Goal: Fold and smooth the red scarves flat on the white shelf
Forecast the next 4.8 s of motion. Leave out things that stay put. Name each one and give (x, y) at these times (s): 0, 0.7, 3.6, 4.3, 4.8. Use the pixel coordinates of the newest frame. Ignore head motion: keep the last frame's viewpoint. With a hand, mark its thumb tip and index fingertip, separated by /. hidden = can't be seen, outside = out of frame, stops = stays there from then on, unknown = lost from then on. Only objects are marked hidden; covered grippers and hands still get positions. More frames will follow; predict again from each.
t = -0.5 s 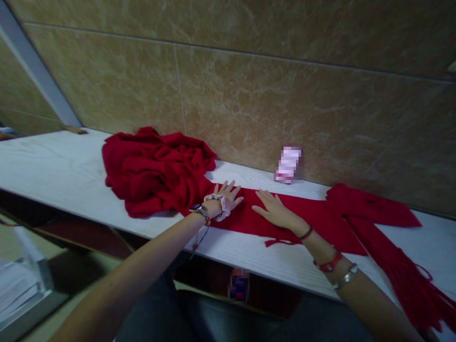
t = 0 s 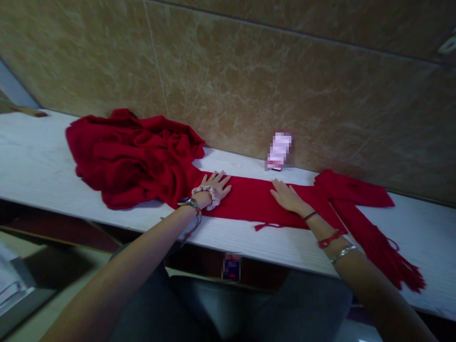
long red fringed scarf: (253, 201) (254, 199) (266, 204) (265, 203) (276, 199)
right hand: (273, 192)/(273, 183) (278, 189)/(276, 180) (292, 190)/(291, 180) (294, 197)/(288, 188) (219, 204)/(216, 190)

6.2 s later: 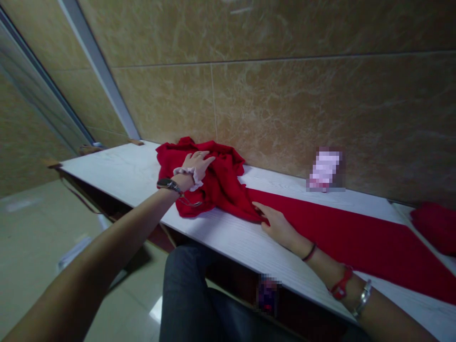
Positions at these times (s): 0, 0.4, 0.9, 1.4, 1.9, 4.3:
long red fringed scarf: (303, 219) (304, 222) (301, 221) (299, 221) (302, 221) (284, 220)
right hand: (264, 221)/(251, 203) (261, 217)/(254, 201) (260, 217)/(253, 207) (259, 227)/(246, 219) (260, 227)/(253, 222) (256, 189)/(256, 193)

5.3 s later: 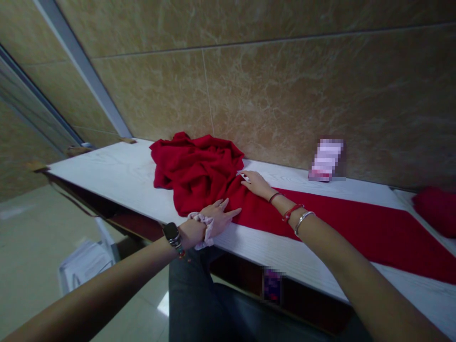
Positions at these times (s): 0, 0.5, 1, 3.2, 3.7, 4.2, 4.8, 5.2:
long red fringed scarf: (278, 214) (315, 213) (321, 214) (296, 212) (296, 213) (296, 213) (285, 180) (351, 200)
right hand: (243, 181)/(240, 173) (265, 218)/(262, 203) (271, 211)/(269, 195) (240, 217)/(238, 216) (237, 209)/(231, 209) (230, 207)/(230, 210) (319, 202)/(311, 203) outside/(448, 222)

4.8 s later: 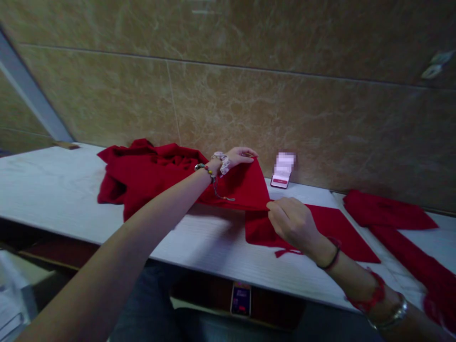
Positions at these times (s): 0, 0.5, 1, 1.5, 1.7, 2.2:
long red fringed scarf: (246, 190) (300, 204) (305, 222) (302, 228) (294, 219) (293, 217)
left hand: (253, 163)/(257, 158) (317, 166)/(326, 163) (332, 194)/(333, 192) (339, 207)/(338, 201) (326, 229)/(325, 215) (284, 239)/(298, 227)
right hand: (270, 208)/(265, 209) (364, 219)/(356, 216) (385, 243)/(369, 233) (376, 248)/(358, 235) (378, 254)/(351, 240) (371, 249)/(350, 236)

